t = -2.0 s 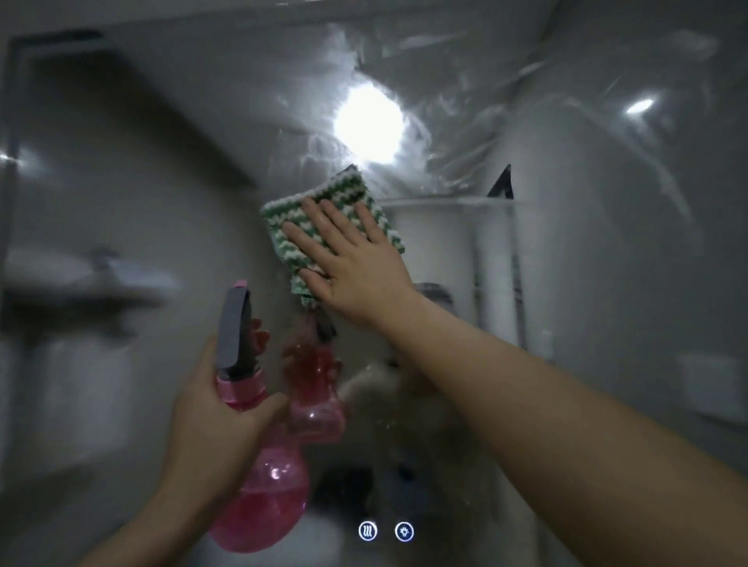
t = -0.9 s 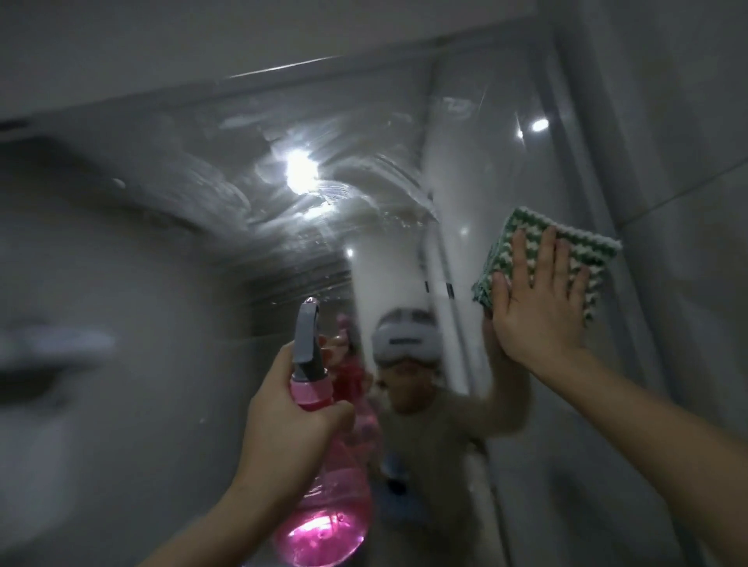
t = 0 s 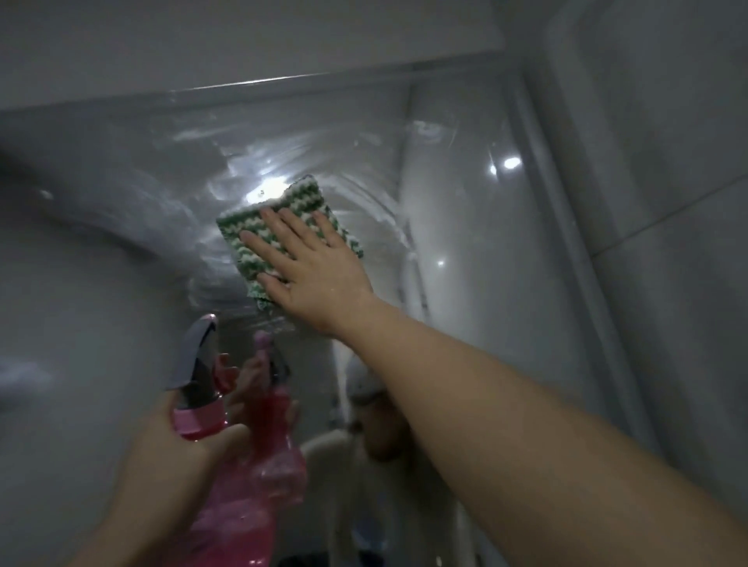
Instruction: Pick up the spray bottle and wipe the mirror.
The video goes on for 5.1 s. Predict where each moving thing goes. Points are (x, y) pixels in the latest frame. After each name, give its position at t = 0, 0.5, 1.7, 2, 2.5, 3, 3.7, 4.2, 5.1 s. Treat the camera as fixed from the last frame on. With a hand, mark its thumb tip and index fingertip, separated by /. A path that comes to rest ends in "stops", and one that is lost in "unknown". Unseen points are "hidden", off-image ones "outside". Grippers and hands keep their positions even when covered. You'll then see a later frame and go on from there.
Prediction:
pink spray bottle: (222, 470) (385, 422) (275, 316) (305, 335) (301, 308) (225, 270) (226, 390) (251, 326) (161, 338)
green and white striped rag: (289, 242) (492, 243) (401, 148) (402, 244) (388, 216) (342, 106) (368, 247) (349, 130) (317, 240)
left hand: (266, 445)/(244, 380) (408, 387)/(399, 339) (311, 277)/(300, 222) (354, 292)/(339, 240) (333, 271)/(331, 220) (266, 241)/(247, 184) (283, 356)/(266, 292) (286, 291)/(282, 241) (216, 294)/(191, 234)
right hand: (261, 270)/(245, 225) (457, 260)/(456, 214) (361, 153)/(368, 110) (360, 261)/(364, 203) (348, 222)/(352, 169) (298, 105)/(314, 68) (335, 265)/(334, 245) (307, 136)/(311, 95) (270, 262)/(270, 208)

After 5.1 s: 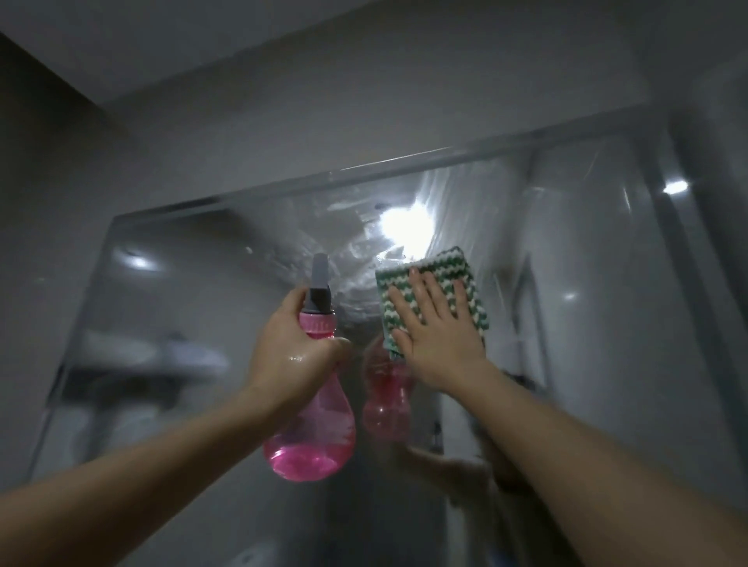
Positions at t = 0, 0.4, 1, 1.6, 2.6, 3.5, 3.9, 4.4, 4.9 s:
pink spray bottle: (316, 380) (289, 337) (225, 312) (155, 343) (319, 374) (144, 378) (243, 354) (443, 366) (341, 315)
green and white striped rag: (430, 300) (399, 270) (373, 178) (268, 213) (504, 260) (247, 285) (306, 258) (545, 225) (455, 178)
left hand: (352, 349)/(341, 307) (314, 316)/(307, 274) (243, 293)/(244, 260) (181, 322)/(169, 292) (346, 346)/(342, 308) (171, 356)/(158, 326) (269, 332)/(262, 301) (460, 342)/(454, 297) (360, 292)/(357, 252)
right hand: (390, 317)/(393, 272) (366, 288)/(361, 252) (340, 184)/(350, 154) (237, 224)/(244, 194) (466, 276)/(469, 230) (214, 294)/(218, 261) (282, 272)/(278, 240) (515, 237)/(511, 197) (418, 184)/(431, 150)

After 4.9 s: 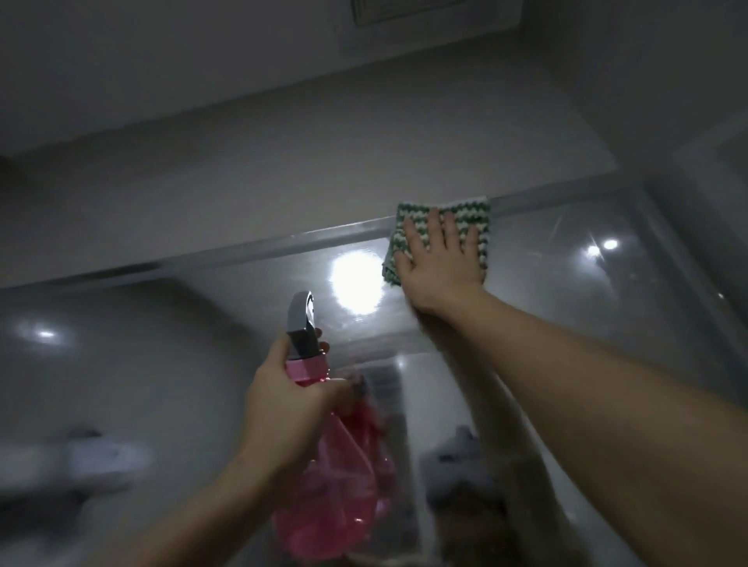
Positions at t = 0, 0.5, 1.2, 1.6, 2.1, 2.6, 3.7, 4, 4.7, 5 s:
pink spray bottle: (319, 433) (408, 384) (585, 369) (583, 484) (482, 384) (541, 478) (490, 378) (523, 454) (500, 451) (462, 374)
green and white striped rag: (439, 241) (420, 246) (633, 229) (632, 343) (542, 228) (590, 301) (549, 226) (595, 304) (545, 296) (512, 239)
left hand: (347, 398)/(336, 337) (434, 349)/(408, 291) (627, 331)/(598, 276) (641, 437)/(597, 361) (507, 343)/(485, 287) (572, 433)/(540, 361) (516, 348)/(496, 299) (553, 415)/(528, 351) (528, 413)/(506, 357) (507, 345)/(466, 294)
right hand: (399, 247)/(410, 210) (395, 258)/(386, 223) (596, 237)/(597, 197) (579, 355)/(580, 298) (508, 242)/(499, 208) (550, 318)/(540, 269) (513, 238)/(518, 198) (555, 320)/(556, 267) (504, 307)/(504, 258) (477, 254)/(476, 214)

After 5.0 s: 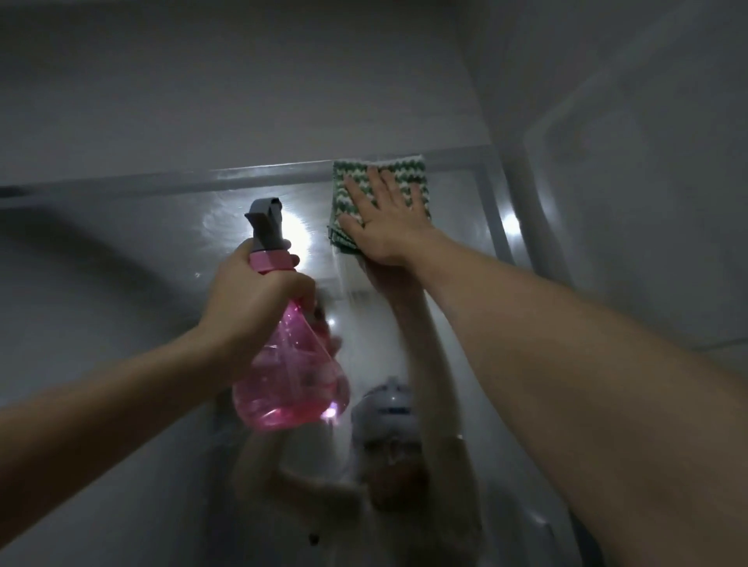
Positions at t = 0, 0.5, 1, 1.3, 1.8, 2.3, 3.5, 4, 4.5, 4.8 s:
pink spray bottle: (283, 325) (329, 335) (102, 379) (189, 389) (351, 382) (118, 401) (176, 344) outside (241, 390) (228, 425)
green and white striped rag: (380, 202) (462, 217) (291, 294) (296, 281) (467, 216) (300, 227) (336, 218) (187, 256) (442, 215) (419, 251)
left hand: (320, 298)/(304, 249) (365, 312)/(351, 268) (137, 346)/(139, 284) (224, 362)/(227, 315) (375, 357)/(376, 304) (165, 370)/(165, 303) (223, 324)/(221, 254) (50, 375)/(59, 299) (286, 365)/(275, 290) (274, 389)/(268, 318)
right hand: (343, 213)/(350, 174) (428, 224)/(438, 184) (245, 310)/(253, 261) (265, 300)/(264, 252) (437, 225)/(441, 185) (257, 236)/(271, 194) (293, 225)/(311, 183) (143, 276)/(151, 230) (417, 228)/(418, 188) (386, 259)/(391, 215)

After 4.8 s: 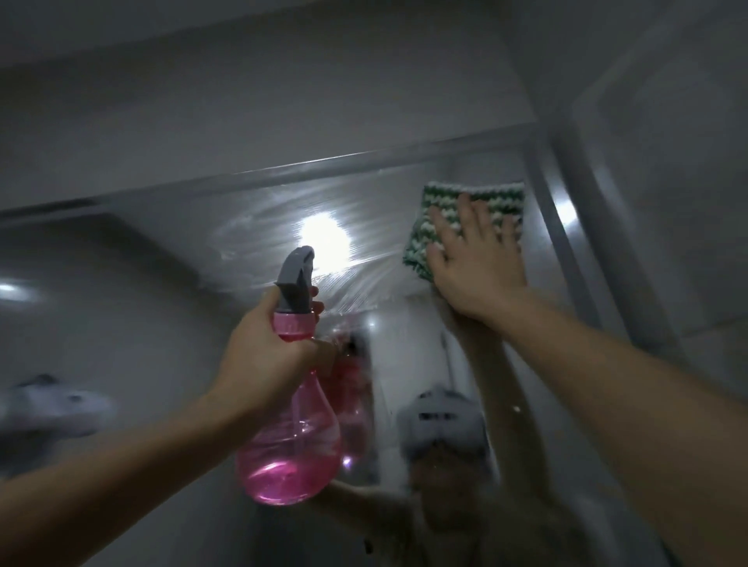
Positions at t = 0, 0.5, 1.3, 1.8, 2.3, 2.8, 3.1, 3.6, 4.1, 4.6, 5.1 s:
pink spray bottle: (293, 388) (250, 549) outside outside hidden hidden hidden hidden outside outside outside
green and white striped rag: (466, 230) (407, 427) (500, 347) outside outside outside (560, 532) outside outside (595, 394) (550, 264)
left hand: (333, 357)/(326, 292) (292, 518)/(285, 458) outside outside unknown
right hand: (432, 240)/(436, 197) (379, 465)/(371, 405) (495, 357)/(497, 315) outside outside unknown

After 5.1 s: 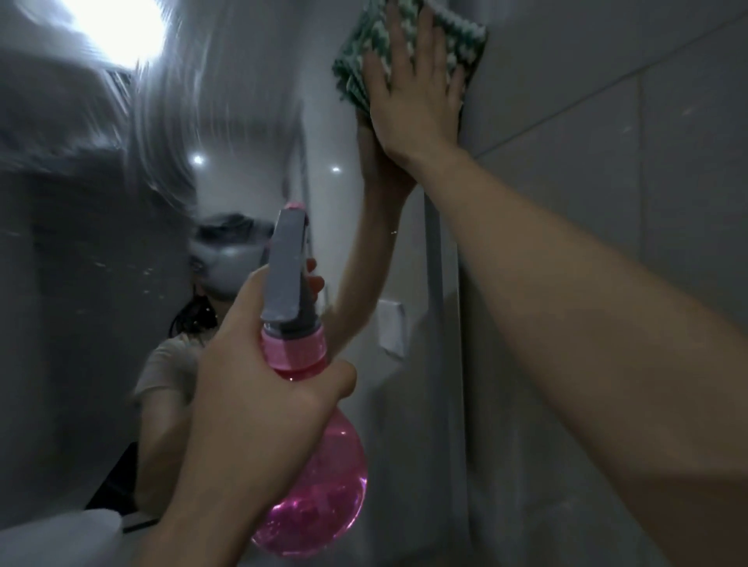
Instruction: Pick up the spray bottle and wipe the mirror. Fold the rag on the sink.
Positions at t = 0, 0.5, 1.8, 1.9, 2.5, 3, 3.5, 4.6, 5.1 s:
pink spray bottle: (303, 392) (311, 551) outside outside outside hidden hidden hidden hidden
green and white striped rag: (409, 56) (402, 316) outside outside (129, 471) outside outside hidden hidden
left hand: (365, 373)/(345, 308) (356, 529)/(340, 478) outside outside outside unknown
right hand: (372, 64)/(394, 13) (363, 337)/(388, 288) outside outside (77, 506)/(114, 425) outside outside unknown

